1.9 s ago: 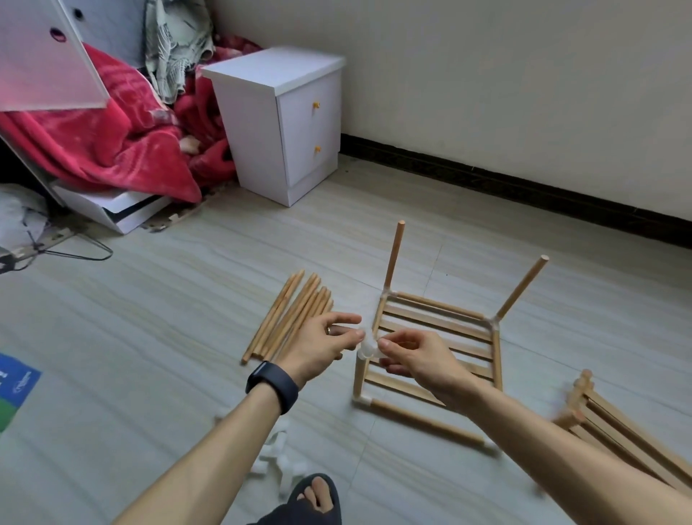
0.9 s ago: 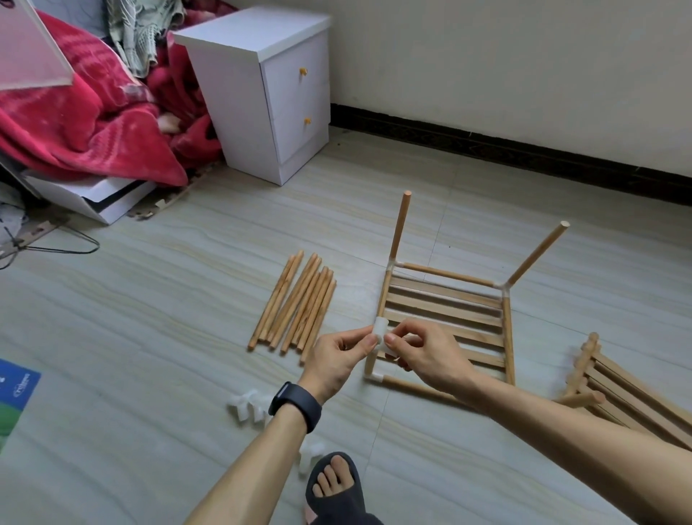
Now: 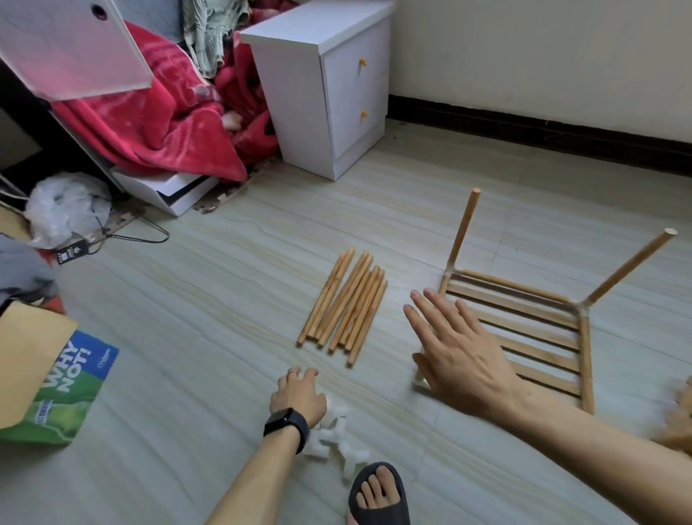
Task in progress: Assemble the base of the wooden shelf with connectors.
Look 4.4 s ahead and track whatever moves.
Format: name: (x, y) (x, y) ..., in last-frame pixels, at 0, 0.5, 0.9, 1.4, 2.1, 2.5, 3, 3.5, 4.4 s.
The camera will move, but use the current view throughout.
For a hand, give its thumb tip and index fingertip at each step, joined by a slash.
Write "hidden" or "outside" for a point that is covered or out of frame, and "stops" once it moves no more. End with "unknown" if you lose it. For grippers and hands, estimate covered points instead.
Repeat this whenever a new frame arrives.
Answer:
slatted wooden shelf frame with four posts: (514, 341) (514, 341) (514, 341) (514, 341) (514, 341) (514, 341) (514, 341) (514, 341) (507, 327)
white plastic corner connector: hidden hidden hidden (449, 341) (449, 341) (449, 341) (449, 341) (449, 341) (442, 240)
white plastic corner connector: (289, 398) (287, 391) (347, 377) (676, 297) outside outside outside outside (610, 386)
left hand: (320, 391)/(316, 370) (315, 401)/(313, 393) (322, 381)/(315, 376) (542, 233)/(519, 282) outside (688, 419)/(685, 394) (691, 443)/(684, 447) (609, 424)/(602, 409) (438, 274)/(446, 243)
right hand: (413, 351)/(409, 298) (414, 365)/(409, 312) (417, 369)/(408, 322) (576, 317)/(581, 242) outside outside outside outside (597, 379)/(581, 394)

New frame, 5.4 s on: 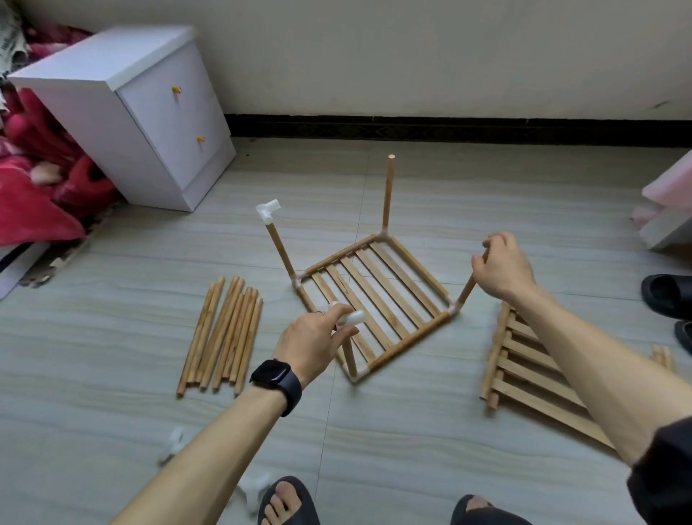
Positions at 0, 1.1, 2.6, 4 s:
slatted wooden shelf frame with four posts: (373, 300) (368, 318) stops
white plastic corner connector: (348, 317) (296, 190) stops
white plastic corner connector: hidden hidden outside (336, 303)
left hand: (354, 322)/(349, 305) (321, 344)/(318, 333) outside (320, 310)/(332, 298)
right hand: (476, 256)/(487, 243) (388, 325)/(388, 304) (318, 442)/(303, 412) (341, 308)/(336, 277)

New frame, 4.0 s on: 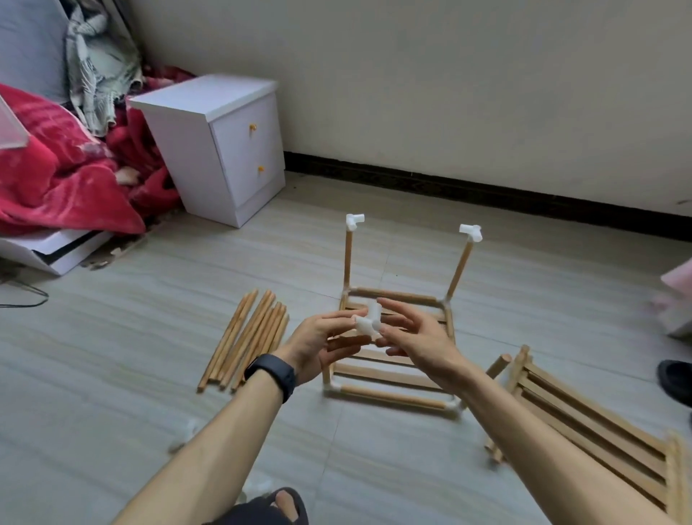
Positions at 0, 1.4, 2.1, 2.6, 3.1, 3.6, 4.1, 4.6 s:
white plastic corner connector: (369, 322) (327, 323) (329, 329) (329, 329) (329, 329) (329, 329) (329, 329) hidden
white plastic corner connector: (186, 435) (186, 435) (186, 435) (198, 413) (211, 389) (363, 322) (441, 332) (481, 339)
left hand: (358, 323)/(368, 315) (325, 322)/(334, 329) (282, 348)/(289, 350) (203, 436)/(196, 413) (206, 390)/(208, 386) (358, 311)/(360, 286) (444, 318)/(440, 304) (376, 320)/(375, 308)
right hand: (376, 324)/(375, 297) (330, 327)/(344, 336) (326, 327)/(327, 308) (319, 359)/(321, 326) (308, 359)/(309, 329) (379, 314)/(370, 302) (454, 336)/(452, 332) (487, 332)/(482, 329)

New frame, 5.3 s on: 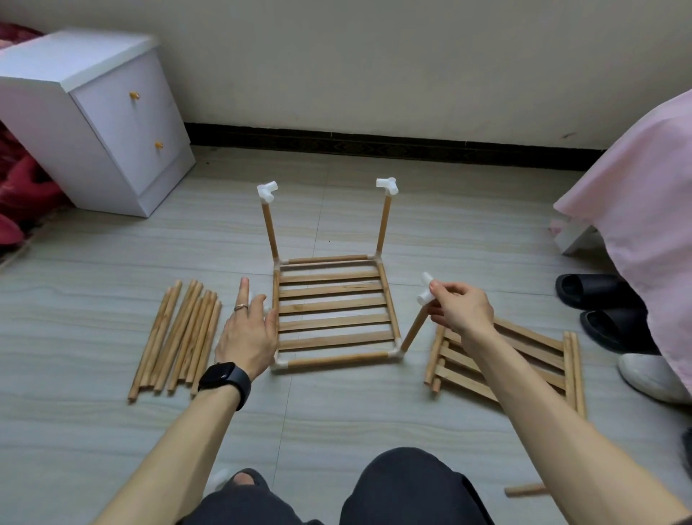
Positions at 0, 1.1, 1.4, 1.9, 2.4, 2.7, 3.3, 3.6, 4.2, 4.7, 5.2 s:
white plastic corner connector: (427, 290) (423, 296) (422, 298) (417, 300) (417, 299) (416, 303) (422, 297) stops
round wooden rod: (149, 346) (149, 346) (149, 346) (149, 346) (149, 346) (149, 346) (149, 346) (149, 346) (150, 334) (159, 310) (356, 278)
left hand: (274, 308)/(265, 297) (266, 298)/(257, 275) (254, 296)/(263, 299) (254, 292)/(258, 289) (255, 292)/(265, 301) (255, 293)/(271, 308) (232, 293)/(248, 300) (202, 349)/(193, 346) (144, 388)/(134, 378) (127, 362)/(133, 359) (250, 280)/(266, 270)
right hand: (434, 281)/(435, 287) (429, 287)/(419, 292) (429, 288)/(415, 302) (426, 290)/(416, 306) (424, 287)/(413, 314) (424, 289)/(413, 299) (388, 301)/(401, 280) (287, 347)/(296, 321) (265, 358)/(271, 352) (291, 342)/(300, 326) (334, 264)/(331, 279)

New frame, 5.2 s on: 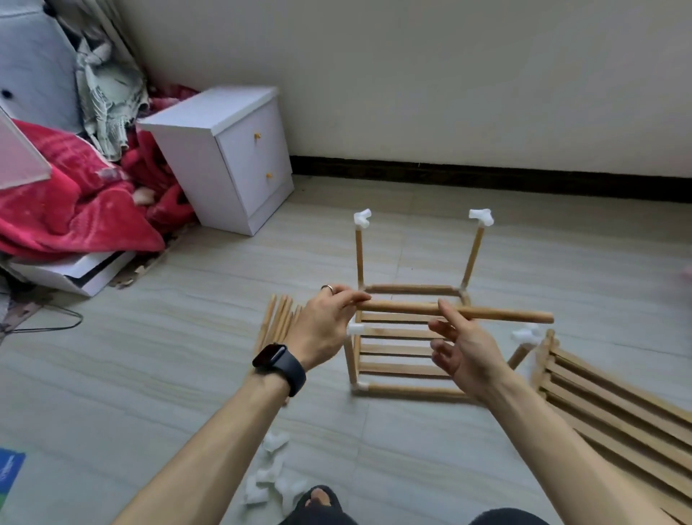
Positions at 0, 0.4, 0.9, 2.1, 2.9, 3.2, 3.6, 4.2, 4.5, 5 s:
slatted wooden shelf frame with four posts: (409, 341) (409, 341) (409, 341) (409, 341) (409, 341) (409, 341) (409, 341) (417, 329) stops
round wooden rod: (454, 311) (494, 317) (480, 347) (458, 360) (440, 335) (444, 324) (425, 327) (424, 331) (419, 331) (417, 331)
left hand: (354, 302)/(368, 295) (387, 300)/(390, 292) (343, 316)/(347, 320) (335, 322)/(334, 325) (338, 324)/(343, 327) (364, 307)/(352, 293) (515, 342)/(509, 311) (511, 332)/(492, 330) (507, 332)/(487, 328) (504, 330)/(488, 328)
right hand: (437, 296)/(431, 310) (476, 307)/(460, 317) (457, 336)/(444, 346) (432, 345)/(422, 354) (416, 325)/(408, 336) (498, 354)/(496, 356) (532, 311)/(504, 322) (545, 315)/(519, 334) (546, 320)/(520, 341) (530, 311)/(519, 343)

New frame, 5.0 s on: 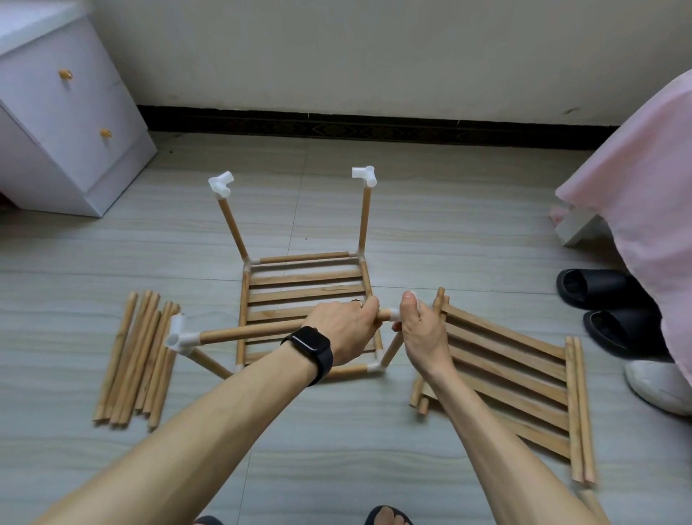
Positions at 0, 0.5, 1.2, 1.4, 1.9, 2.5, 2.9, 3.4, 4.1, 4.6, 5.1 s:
slatted wooden shelf frame with four posts: (306, 308) (308, 310) (309, 314) (308, 313) (310, 315) (313, 323) (305, 330) (292, 330) (294, 315) (303, 325) (306, 328)
white plastic corner connector: (365, 175) (365, 175) (365, 175) (365, 175) (365, 175) (365, 175) (341, 373) (233, 388) (184, 331) (192, 342) (196, 350)
white plastic corner connector: (221, 184) (221, 184) (221, 184) (221, 184) (221, 184) (221, 184) (221, 184) (221, 184) (383, 302) (385, 328) (387, 329)
white plastic corner connector: (181, 336) (181, 336) (140, 327) (112, 335) (89, 211) stops
white plastic corner connector: (398, 314) (395, 314) (388, 323) (383, 319) (348, 334) (147, 379) (88, 299) (108, 193) stops
round wooden rod: (290, 326) (290, 327) (302, 327) (306, 328) (278, 305) (201, 263) (201, 222) (212, 203) (255, 177) (284, 184) (285, 189)
left hand: (381, 312)/(365, 312) (374, 323)/(371, 317) (195, 310)/(194, 322) (192, 315)/(189, 326) (216, 313)/(209, 328) (219, 336)/(212, 296) (188, 313)/(170, 271) (224, 365)/(242, 382) (176, 311)/(192, 331) (180, 316)/(197, 330) (184, 319)/(206, 343)
right hand: (406, 288)/(400, 321) (399, 292)/(388, 321) (389, 305)/(380, 335) (391, 310)/(384, 332) (372, 305)/(356, 331) (398, 305)/(414, 276) (356, 338)/(340, 362) (242, 369)/(247, 377) (363, 303)/(364, 319) (378, 306)/(373, 330) (379, 315)/(380, 337)

